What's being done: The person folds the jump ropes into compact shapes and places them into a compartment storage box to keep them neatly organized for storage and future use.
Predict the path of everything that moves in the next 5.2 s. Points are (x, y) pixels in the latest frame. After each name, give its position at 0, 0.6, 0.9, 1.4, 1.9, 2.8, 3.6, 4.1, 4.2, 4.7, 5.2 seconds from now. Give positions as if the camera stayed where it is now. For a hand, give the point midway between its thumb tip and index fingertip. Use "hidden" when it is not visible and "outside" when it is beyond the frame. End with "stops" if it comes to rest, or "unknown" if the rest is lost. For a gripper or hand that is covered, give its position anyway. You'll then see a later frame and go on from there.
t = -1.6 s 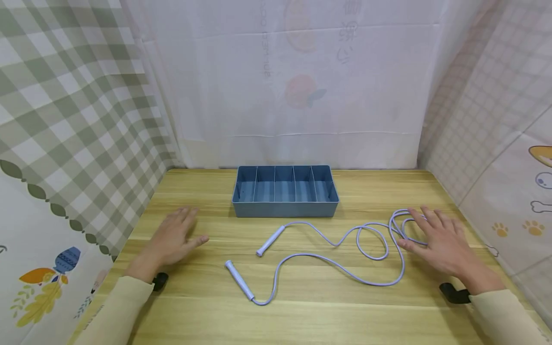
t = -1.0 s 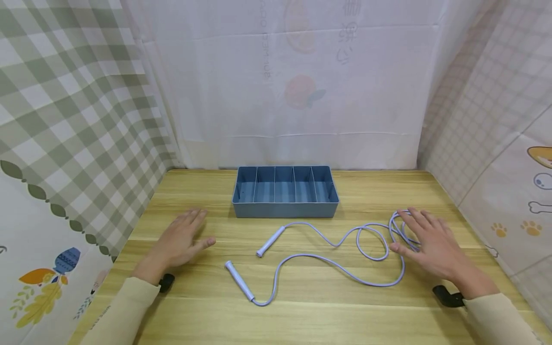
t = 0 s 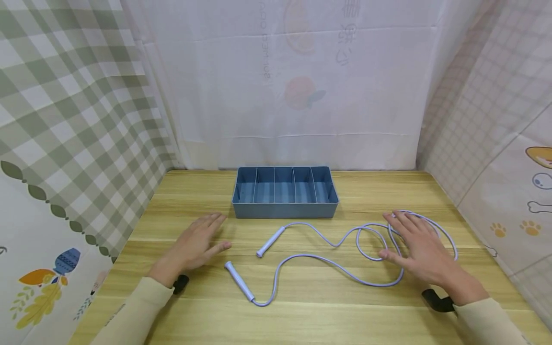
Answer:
light purple jump rope: (343, 239) (343, 239) (343, 239) (343, 239) (343, 239) (343, 239) (341, 241) (341, 242) (342, 242) (342, 246) (341, 250)
left hand: (231, 230) (238, 232) (243, 233) (252, 236) (261, 240) (274, 243) (273, 253) (272, 248) (273, 246) (274, 244) (271, 241)
right hand: (391, 236) (384, 241) (380, 244) (374, 247) (370, 249) (365, 252) (362, 252) (359, 251) (358, 252) (356, 252) (346, 254)

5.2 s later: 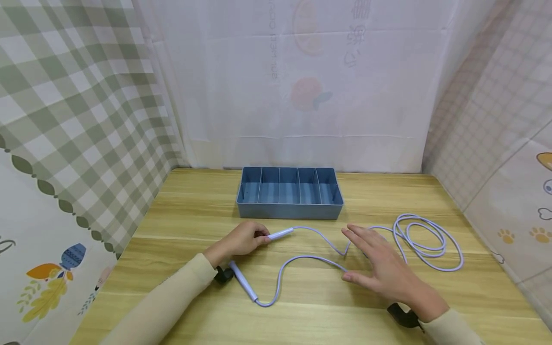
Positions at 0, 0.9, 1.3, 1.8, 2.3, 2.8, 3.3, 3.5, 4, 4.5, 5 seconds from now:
right hand: (351, 256) (307, 273) (287, 284) (271, 288) (264, 288) (251, 285) (247, 293) (247, 295) (248, 293) (253, 284) (271, 270)

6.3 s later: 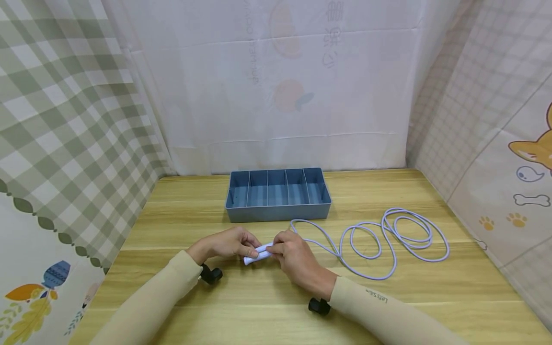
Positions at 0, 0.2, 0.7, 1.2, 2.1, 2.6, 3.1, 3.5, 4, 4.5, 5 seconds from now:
light purple jump rope: (341, 252) (341, 252) (341, 252) (341, 252) (340, 239) (343, 234) (346, 229) (346, 227) (346, 229) stops
left hand: (265, 257) (265, 258) (266, 259) (265, 260) (260, 257) (258, 258) (254, 252) (257, 257) (260, 253) (262, 249) (266, 248)
right hand: (273, 254) (273, 254) (273, 253) (273, 252) (286, 243) (293, 249) (302, 243) (305, 235) stops

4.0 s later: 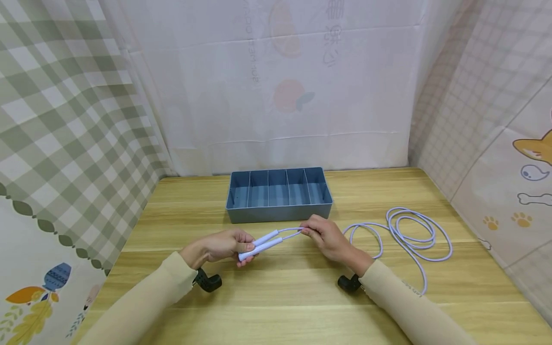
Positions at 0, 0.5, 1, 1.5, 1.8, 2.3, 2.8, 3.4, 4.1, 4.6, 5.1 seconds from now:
light purple jump rope: (348, 230) (348, 232) (348, 233) (347, 239) (345, 241) (344, 243) (348, 243) (348, 239) (346, 242) (352, 256) (301, 245)
left hand: (260, 254) (263, 250) (267, 249) (266, 243) (266, 241) (270, 241) (275, 234) (282, 264) (276, 226) (282, 246) (292, 254)
right hand: (306, 233) (307, 232) (308, 234) (307, 244) (305, 250) (305, 253) (297, 264) (289, 250) (296, 245) (290, 260) (299, 234)

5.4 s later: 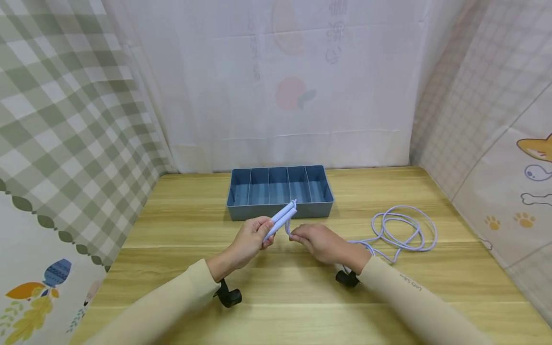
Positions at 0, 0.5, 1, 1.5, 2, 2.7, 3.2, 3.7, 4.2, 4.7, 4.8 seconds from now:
light purple jump rope: (286, 215) (291, 228) (291, 236) (305, 257) (289, 224) (288, 228) (291, 246) (288, 246) (287, 246) (290, 253) (291, 251)
left hand: (280, 228) (280, 235) (276, 237) (289, 258) (279, 234) (276, 233) (284, 247) (281, 245) (274, 243) (279, 248) (278, 246)
right hand: (297, 242) (297, 261) (311, 271) (296, 242) (296, 240) (303, 262) (306, 239) (296, 227) (287, 223) (296, 235) (297, 231)

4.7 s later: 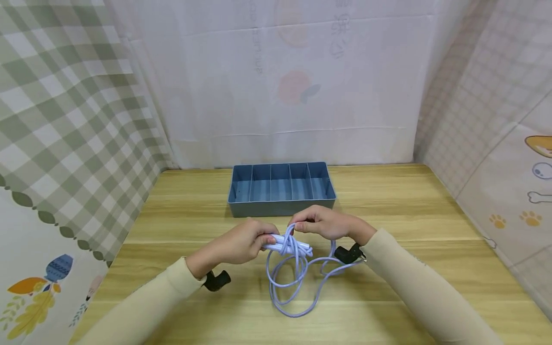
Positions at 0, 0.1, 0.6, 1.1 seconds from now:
light purple jump rope: (292, 251) (292, 249) (294, 230) (288, 229)
left hand: (280, 246) (279, 243) (281, 221) (270, 211)
right hand: (298, 233) (299, 229) (297, 229) (289, 250)

